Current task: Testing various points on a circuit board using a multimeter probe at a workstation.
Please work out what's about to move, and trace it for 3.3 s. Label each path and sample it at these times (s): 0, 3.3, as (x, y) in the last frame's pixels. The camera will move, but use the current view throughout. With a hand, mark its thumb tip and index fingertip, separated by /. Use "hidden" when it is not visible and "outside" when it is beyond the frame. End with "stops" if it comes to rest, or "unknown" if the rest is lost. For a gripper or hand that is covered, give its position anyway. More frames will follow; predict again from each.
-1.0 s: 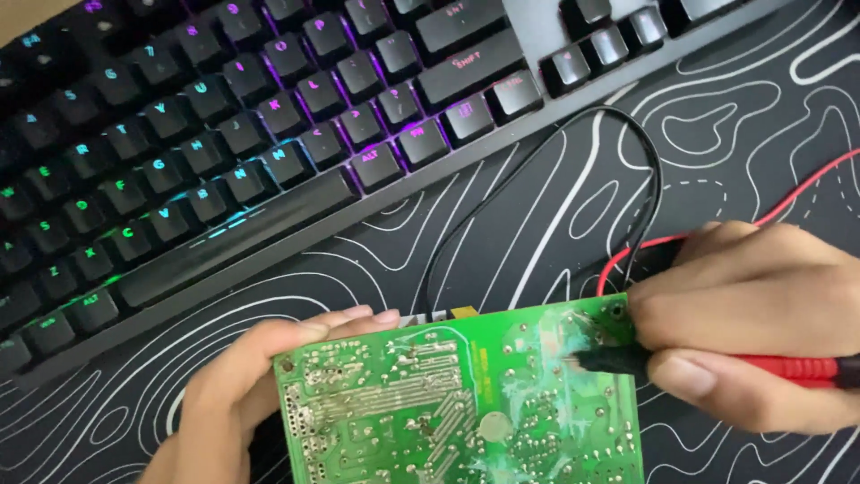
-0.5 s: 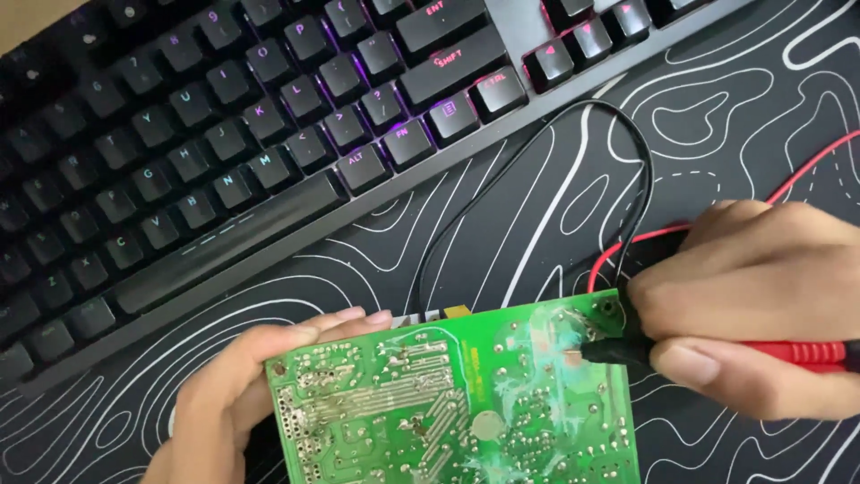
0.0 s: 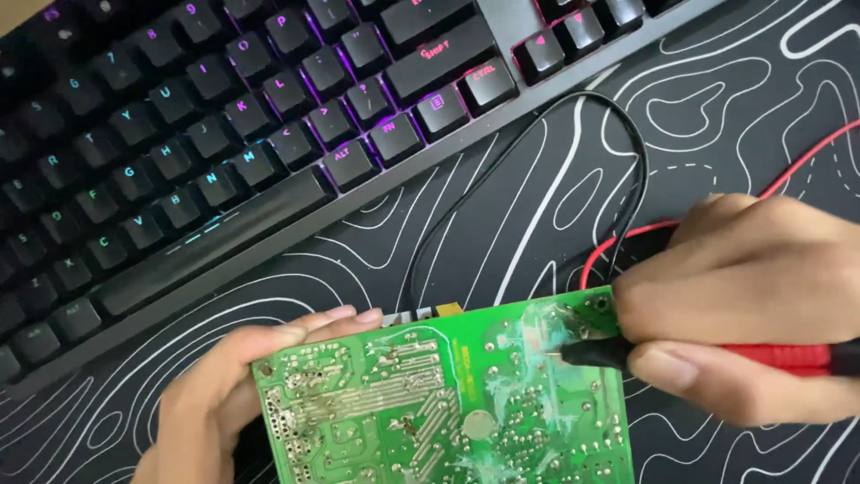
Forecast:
red and black multimeter probe: (732, 356) (788, 309)
left hand: (315, 369)/(366, 337) outside/(346, 319)
right hand: (632, 353)/(720, 359) (702, 304)/(790, 309)

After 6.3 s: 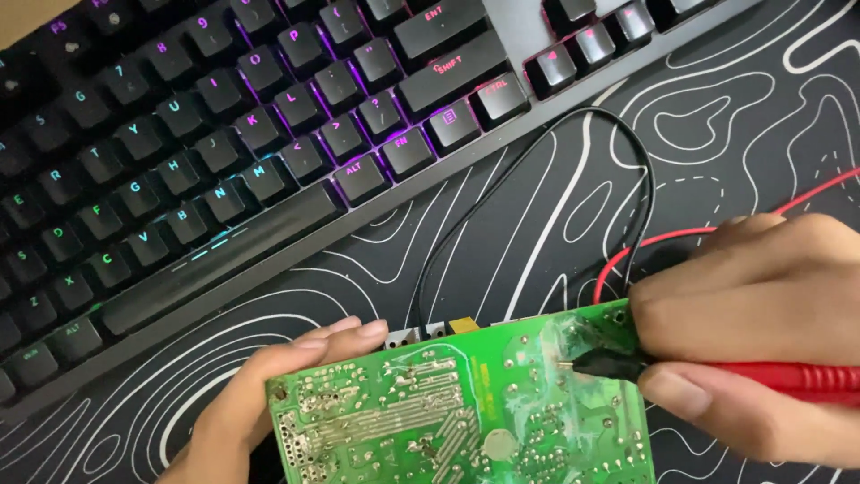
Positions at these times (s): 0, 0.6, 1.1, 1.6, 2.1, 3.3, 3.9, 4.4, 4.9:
red and black multimeter probe: hidden hidden hidden (781, 363) (805, 323) (598, 339) (599, 345) (620, 369) (624, 366)
green circuit board: (461, 417) (465, 411) (470, 414) (476, 411) (478, 407) outside outside outside outside
left hand: outside/(335, 343) outside/(334, 351) outside/(345, 343) (343, 345)/(396, 339) (337, 303)/(384, 316) outside/(333, 362) outside/(327, 350) outside/(321, 338) outside/(336, 333)

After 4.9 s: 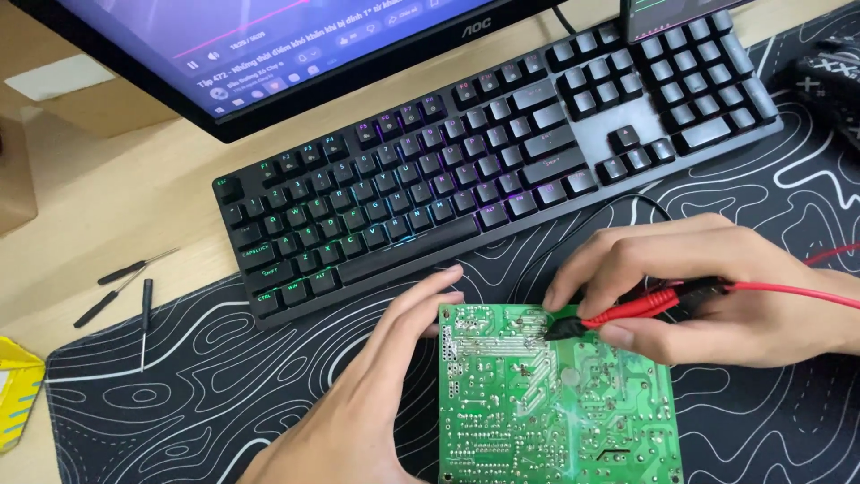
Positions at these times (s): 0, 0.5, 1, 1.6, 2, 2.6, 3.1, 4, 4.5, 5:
red and black multimeter probe: (640, 307) (645, 326) (642, 319) (627, 296) (625, 302) (622, 279) (620, 288) stops
right hand: (605, 335)/(587, 330) (607, 347)/(617, 342) (609, 345)/(613, 337) (591, 324)/(593, 324) (592, 335)/(580, 335) (579, 305)/(584, 318) (579, 313)/(585, 323) (578, 318)/(584, 321) (577, 306)/(581, 313) (578, 314)/(581, 317)

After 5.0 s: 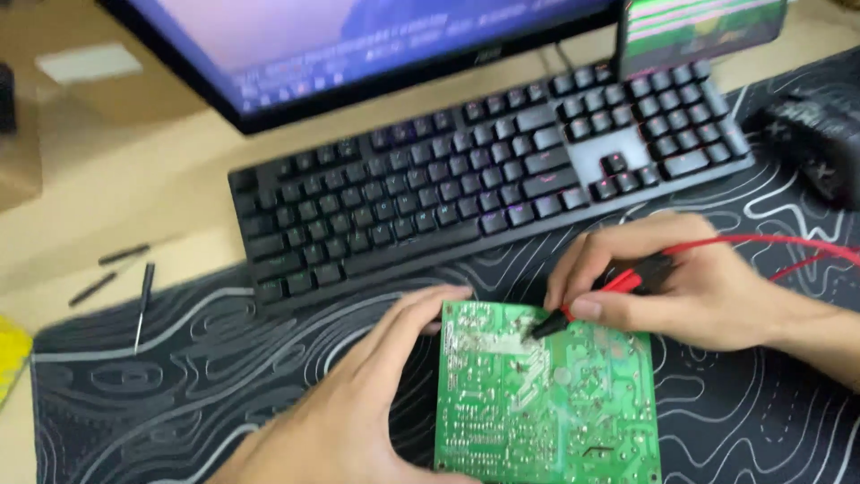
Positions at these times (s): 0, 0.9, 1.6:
right hand: (571, 310)/(573, 315) (577, 314)/(569, 308) (580, 310)/(563, 280)

